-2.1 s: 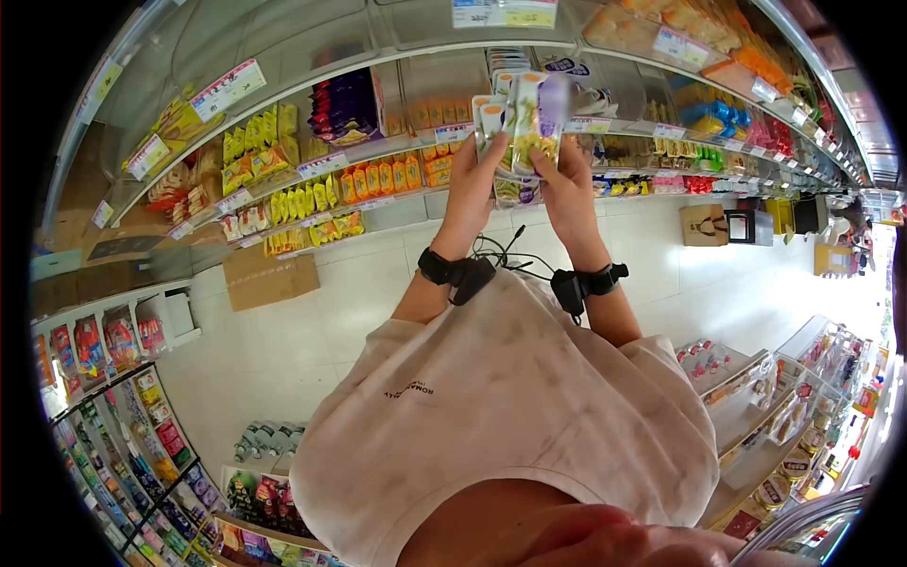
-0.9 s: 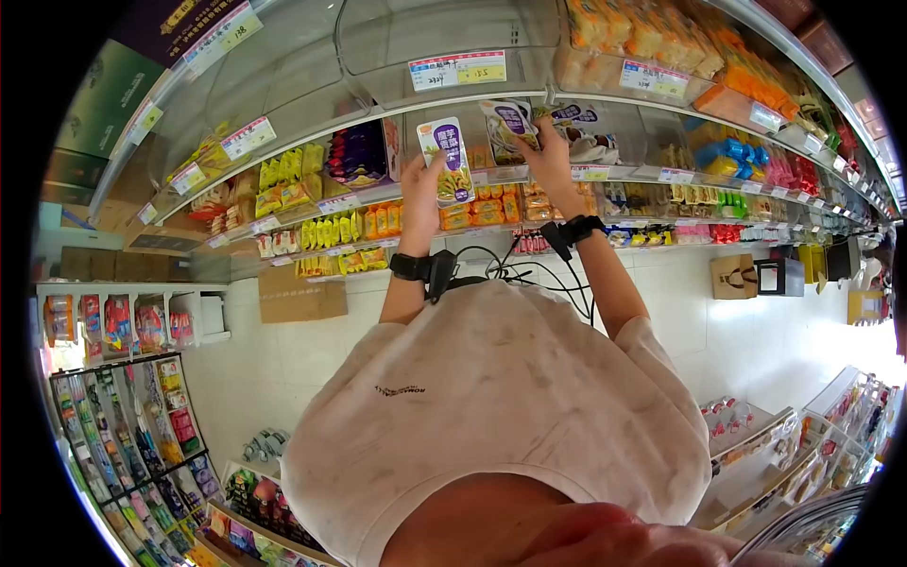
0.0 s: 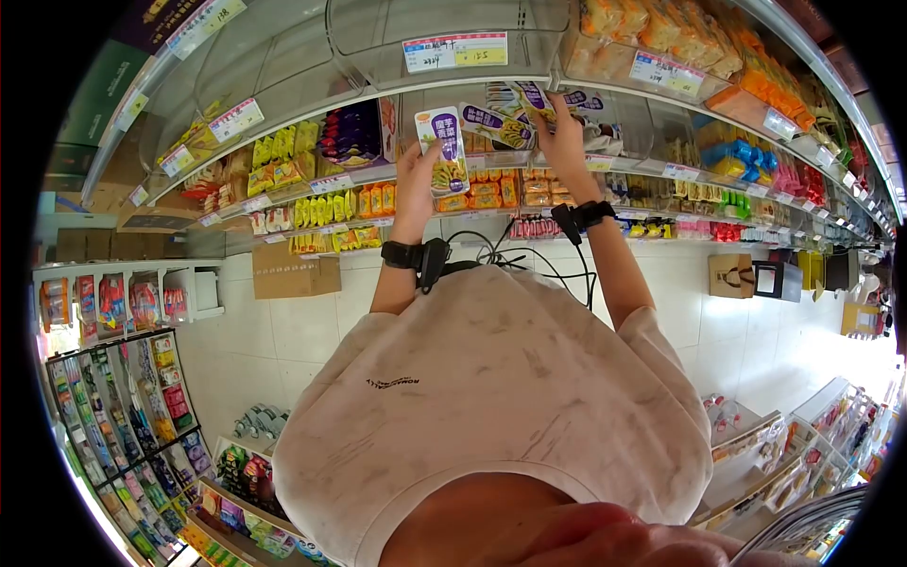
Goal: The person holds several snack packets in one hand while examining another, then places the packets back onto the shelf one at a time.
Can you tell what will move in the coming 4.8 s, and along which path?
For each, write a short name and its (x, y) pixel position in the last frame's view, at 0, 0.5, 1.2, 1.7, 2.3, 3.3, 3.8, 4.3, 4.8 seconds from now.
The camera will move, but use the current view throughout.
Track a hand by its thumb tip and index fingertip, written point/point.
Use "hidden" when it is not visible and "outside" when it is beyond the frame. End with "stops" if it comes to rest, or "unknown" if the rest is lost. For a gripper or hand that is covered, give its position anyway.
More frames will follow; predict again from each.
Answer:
white and purple snack packet: (444, 150) (464, 127) (474, 117) (500, 119) (452, 132) (507, 172) (509, 169) (507, 167) (494, 169)
bunch of white and purple snack packets: (527, 109) (524, 109) (537, 109) (551, 115) (510, 132) (508, 122) (502, 119) (501, 112) (494, 112)
left hand: (440, 143)/(447, 140) (455, 118)/(462, 117) (473, 108)/(473, 106) (502, 117)/(501, 109) (450, 120)/(450, 125) (506, 175)/(509, 154) (509, 169)/(512, 156) (506, 166)/(507, 156) (493, 167)/(494, 159)
right hand: (534, 112)/(544, 95) (536, 113)/(536, 98) (546, 112)/(553, 98) (552, 128)/(562, 119) (522, 130)/(523, 114) (510, 137)/(484, 85) (502, 127)/(482, 79) (501, 125)/(482, 75) (489, 122)/(482, 70)

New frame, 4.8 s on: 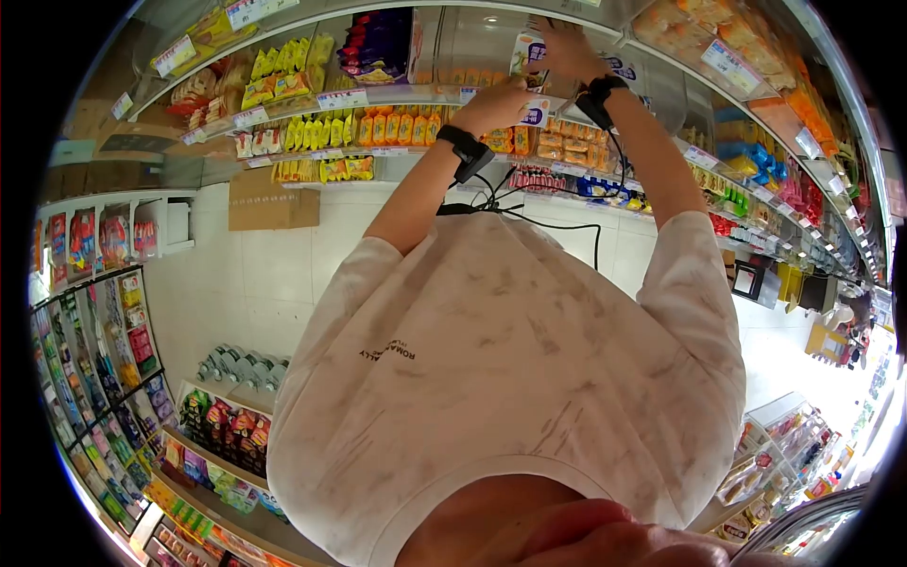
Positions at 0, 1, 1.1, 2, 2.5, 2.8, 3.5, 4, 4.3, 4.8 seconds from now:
right hand: (528, 64)/(534, 12) (536, 47)/(560, 39) (539, 32)/(555, 22) (546, 34)/(550, 19) (535, 38)/(547, 15) (525, 50)/(538, 25) (541, 38)/(538, 26) (540, 33)/(553, 21) (507, 31)/(544, 23) (513, 31)/(535, 22)

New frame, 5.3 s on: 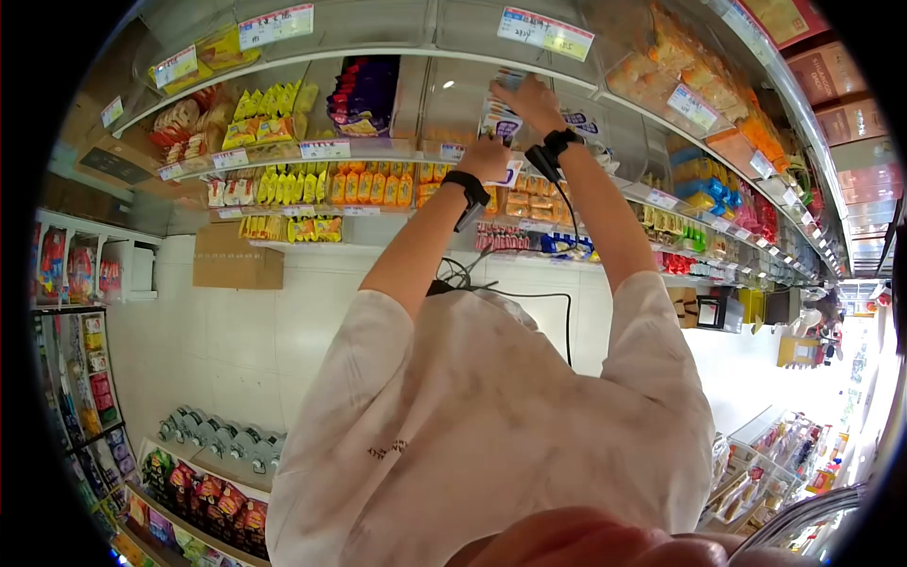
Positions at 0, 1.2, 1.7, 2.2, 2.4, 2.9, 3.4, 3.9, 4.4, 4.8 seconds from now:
right hand: (488, 90)/(524, 89) (488, 94)/(530, 84) (486, 124)/(521, 83) (492, 112)/(520, 75) (491, 123)/(504, 75) (497, 121)/(501, 79) (492, 113)/(497, 91) (523, 88)/(524, 81) (517, 104)/(515, 96) (516, 112)/(516, 106)

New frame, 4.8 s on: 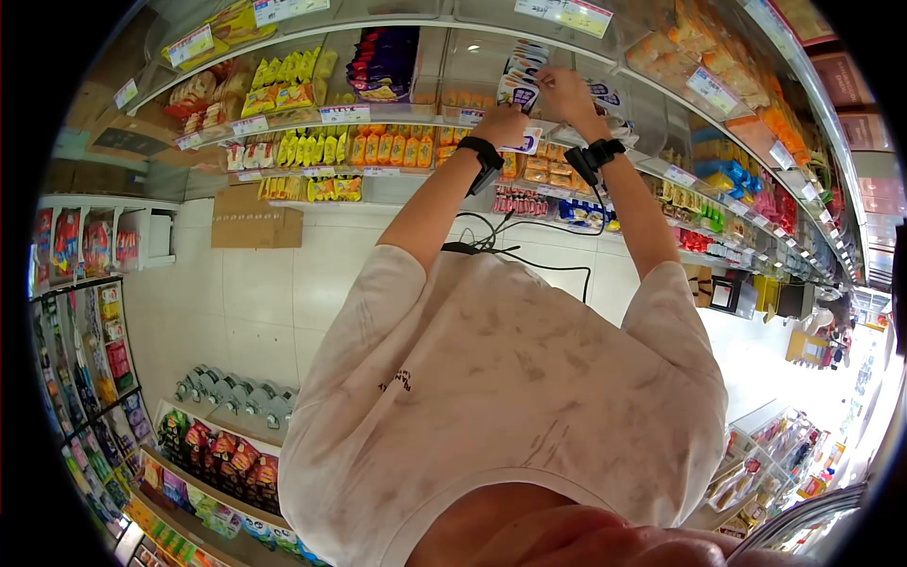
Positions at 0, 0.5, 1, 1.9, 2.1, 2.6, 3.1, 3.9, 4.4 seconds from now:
white and purple snack packet: (524, 78) (524, 76) (535, 62) (526, 67) (531, 64) (529, 65) (527, 67) hidden hidden
right hand: (536, 81)/(536, 75) (536, 76)/(536, 69) (543, 57)/(549, 55) (538, 68)/(535, 63) (547, 56)/(544, 48) (531, 73)/(539, 72) (538, 68)/(537, 72) (515, 85)/(520, 68) (514, 84)/(532, 60)

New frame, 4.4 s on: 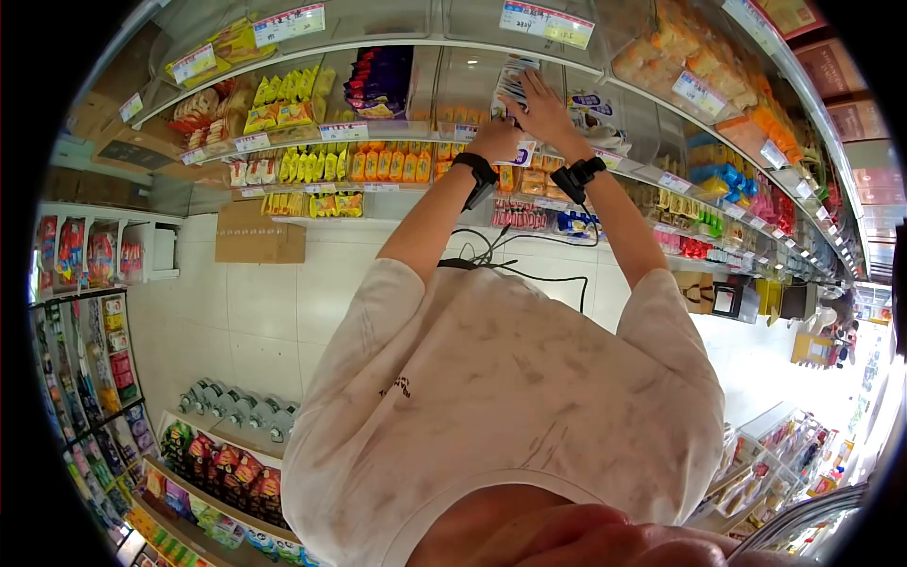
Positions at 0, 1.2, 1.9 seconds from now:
right hand: (506, 99)/(523, 74) (494, 72)/(516, 83) (506, 106)/(522, 57)

